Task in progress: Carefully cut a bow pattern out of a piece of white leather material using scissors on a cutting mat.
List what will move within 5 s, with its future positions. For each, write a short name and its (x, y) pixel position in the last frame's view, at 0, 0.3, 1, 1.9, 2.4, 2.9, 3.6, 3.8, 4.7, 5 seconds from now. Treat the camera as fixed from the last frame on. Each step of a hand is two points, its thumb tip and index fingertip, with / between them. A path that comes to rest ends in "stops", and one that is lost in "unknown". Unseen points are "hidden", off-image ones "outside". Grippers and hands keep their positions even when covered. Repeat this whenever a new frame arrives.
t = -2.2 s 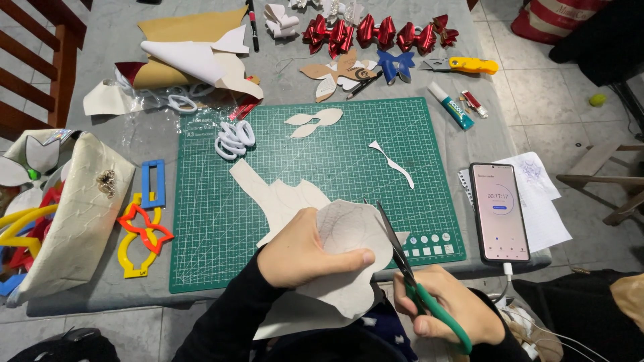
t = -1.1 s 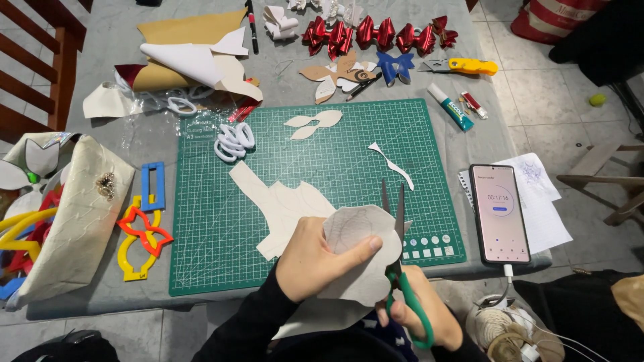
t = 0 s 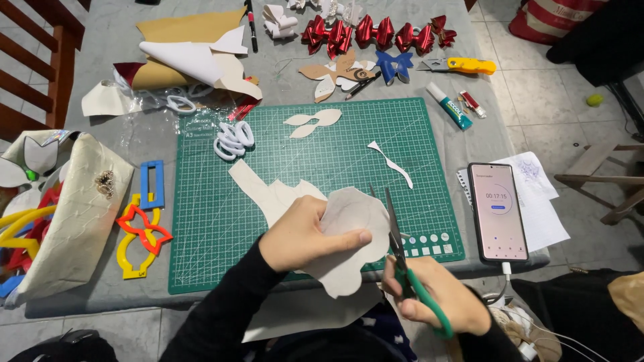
green-handled scissors: (402, 265) (411, 265) (409, 263) (383, 257) (383, 261) (385, 261) (384, 263) (378, 262) stops
white leather piece with traced outlines: (347, 237) (342, 237) (343, 233) (354, 188) (362, 195) (364, 197) (363, 192) (359, 194) (362, 197) (365, 201)
left hand: (367, 237)/(331, 240) (367, 241)/(309, 223) (365, 239)/(312, 228) (358, 217)/(354, 232) (358, 223)/(343, 239) (361, 223)/(344, 238) (367, 229)/(353, 251) (365, 232)/(346, 255) (362, 235)/(348, 255) (368, 235)/(352, 259)
right hand: (402, 303)/(401, 297) (416, 302)/(421, 295) (406, 307)/(427, 296) (370, 293)/(381, 288) (379, 304)/(390, 288) (380, 305)/(394, 291) (382, 303)/(378, 297) (377, 304)/(368, 296) stops

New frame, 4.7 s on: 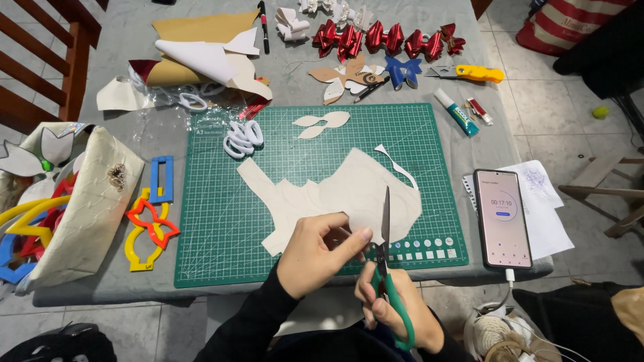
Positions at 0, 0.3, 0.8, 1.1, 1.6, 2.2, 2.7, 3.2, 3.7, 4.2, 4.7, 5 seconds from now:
green-handled scissors: (382, 263) (386, 263) (388, 264) (388, 262) (388, 262) (391, 262) (393, 265) (383, 270) (383, 263) (387, 266) (391, 271) (393, 271)
white leather piece with traced outlines: (370, 195) (374, 199) (376, 198) (381, 198) (382, 201) (397, 206) (396, 211) (386, 207) (397, 217) (399, 220) (403, 222) (405, 223)
left hand: (369, 233)/(354, 252) (375, 232)/(359, 256) (373, 232)/(347, 255) (375, 229)/(348, 251) (372, 230)/(351, 255) (381, 231)/(375, 245) (376, 231)/(369, 247) (365, 216)/(363, 223) (373, 231)/(363, 241) (373, 231)/(362, 248) (374, 239)/(368, 251) (376, 243)/(366, 256)
right hand: (376, 299)/(373, 300) (380, 298)/(372, 296) (384, 301)/(380, 302) (382, 300)/(378, 298) (385, 300)/(381, 297) (388, 300)/(379, 292) (391, 300)/(388, 299) (379, 310)/(370, 302) (379, 299)/(371, 294) (384, 301)/(377, 299) (391, 310)/(387, 304) (393, 308)/(390, 303)

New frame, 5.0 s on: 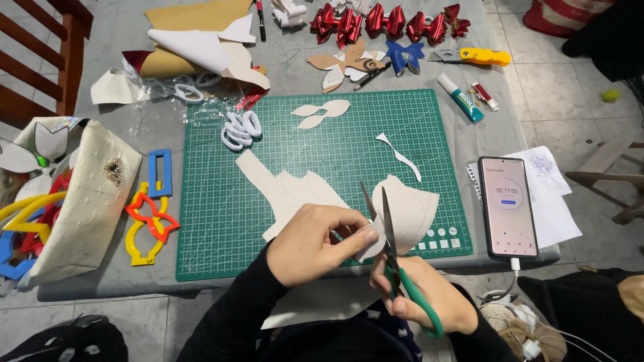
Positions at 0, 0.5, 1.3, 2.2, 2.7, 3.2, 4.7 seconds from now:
white leather bow cutout with rounded lobes: hidden hidden (377, 247) (380, 233) (382, 233) (387, 239) (395, 238)
left hand: (375, 233)/(365, 247) (376, 237)/(364, 252) (378, 228)/(370, 240) (377, 227)/(369, 237) (377, 218)/(372, 220) (382, 225)/(373, 230) (379, 221)/(376, 229)
right hand: (392, 299)/(390, 294) (398, 305)/(403, 298) (390, 308)/(398, 298) (371, 294)/(372, 291) (377, 303)/(370, 290) (380, 303)/(376, 292) (387, 297)/(372, 292)

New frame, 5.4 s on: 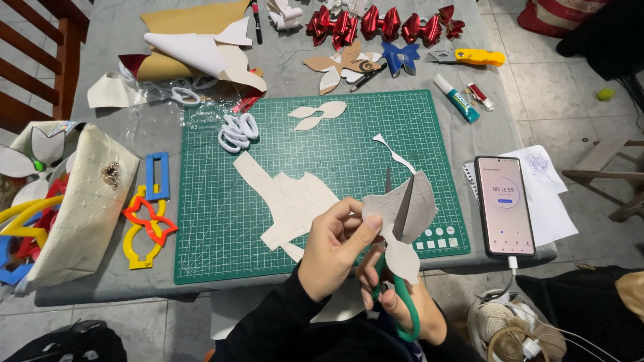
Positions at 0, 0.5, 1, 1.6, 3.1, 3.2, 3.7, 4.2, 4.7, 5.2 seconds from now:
green-handled scissors: (392, 257) (396, 255) (399, 255) (401, 255) (401, 252) (400, 252) (402, 256) (404, 258) (407, 260) (410, 259)
white leather piece with traced outlines: (411, 206) (411, 200) (417, 207) (420, 204) (421, 216) (421, 221) (416, 226) (416, 237) (414, 242) (415, 243)
white leather bow cutout with rounded lobes: (391, 240) (386, 238) (384, 241) (385, 236) (382, 232) (381, 233) (371, 249) (371, 257) (366, 260) (379, 240)
left hand: (378, 220)/(370, 230) (376, 219)/(370, 227) (379, 221)/(374, 226) (382, 217)/(385, 219) (385, 223)/(378, 239) (384, 224)/(378, 238) (380, 228)/(369, 242) (384, 237)/(367, 254) (381, 242)/(366, 255) (387, 238)/(383, 243)
right hand: (387, 292)/(372, 284) (389, 294)/(380, 289) (393, 293)/(387, 291) (391, 290)/(391, 291) (404, 295)/(389, 290) (403, 295)/(391, 290) (402, 299)/(404, 294) (414, 304)/(401, 294) (418, 308)/(416, 294) (418, 306)/(422, 295)

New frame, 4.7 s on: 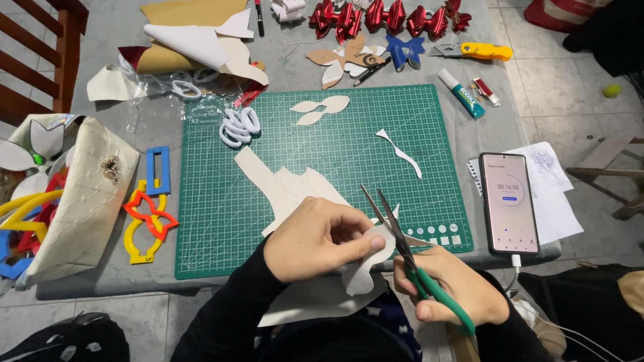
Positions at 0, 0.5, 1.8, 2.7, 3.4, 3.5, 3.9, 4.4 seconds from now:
green-handled scissors: (410, 260) (412, 260) (403, 213) (439, 220) (414, 182) (413, 180) (414, 227) (392, 273)
white leather piece with traced outlines: (417, 242) (417, 243) (349, 177) (358, 187) (362, 178) (365, 177) (349, 179) (345, 177)
white leather bow cutout with rounded lobes: (368, 259) (381, 240) (303, 120) (321, 102) stops
left hand: (383, 242)/(368, 254) (390, 237)/(385, 242) (302, 111)/(308, 113) (371, 185)/(367, 157) (352, 147)/(344, 164) (356, 185)/(356, 196) (357, 195)/(325, 209) (352, 187)/(319, 203)
right hand: (420, 309)/(418, 295) (420, 306)/(424, 296) (389, 240)/(387, 246) (422, 241)/(417, 250) (380, 203)/(385, 206) (379, 203)/(383, 205) (398, 249)/(390, 256) (385, 304)/(392, 305)

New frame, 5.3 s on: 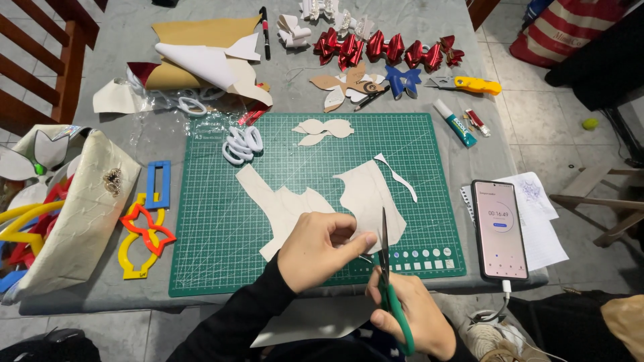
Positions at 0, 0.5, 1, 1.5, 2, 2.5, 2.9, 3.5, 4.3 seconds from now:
left hand: (374, 236)/(336, 250) (374, 238)/(337, 252) (376, 230)/(359, 245) (379, 237)/(368, 258) (382, 240)/(374, 261) (381, 240)/(374, 232) (385, 241)/(352, 243) (381, 242)/(341, 238) (383, 253)/(342, 237)
right hand: (373, 312)/(379, 305) (373, 316)/(383, 311) (374, 313)/(383, 312) (377, 306)/(367, 304) (385, 307)/(369, 304) (384, 307)/(380, 309) (386, 306)/(376, 301) (392, 308)/(387, 309) (399, 314)/(392, 314)

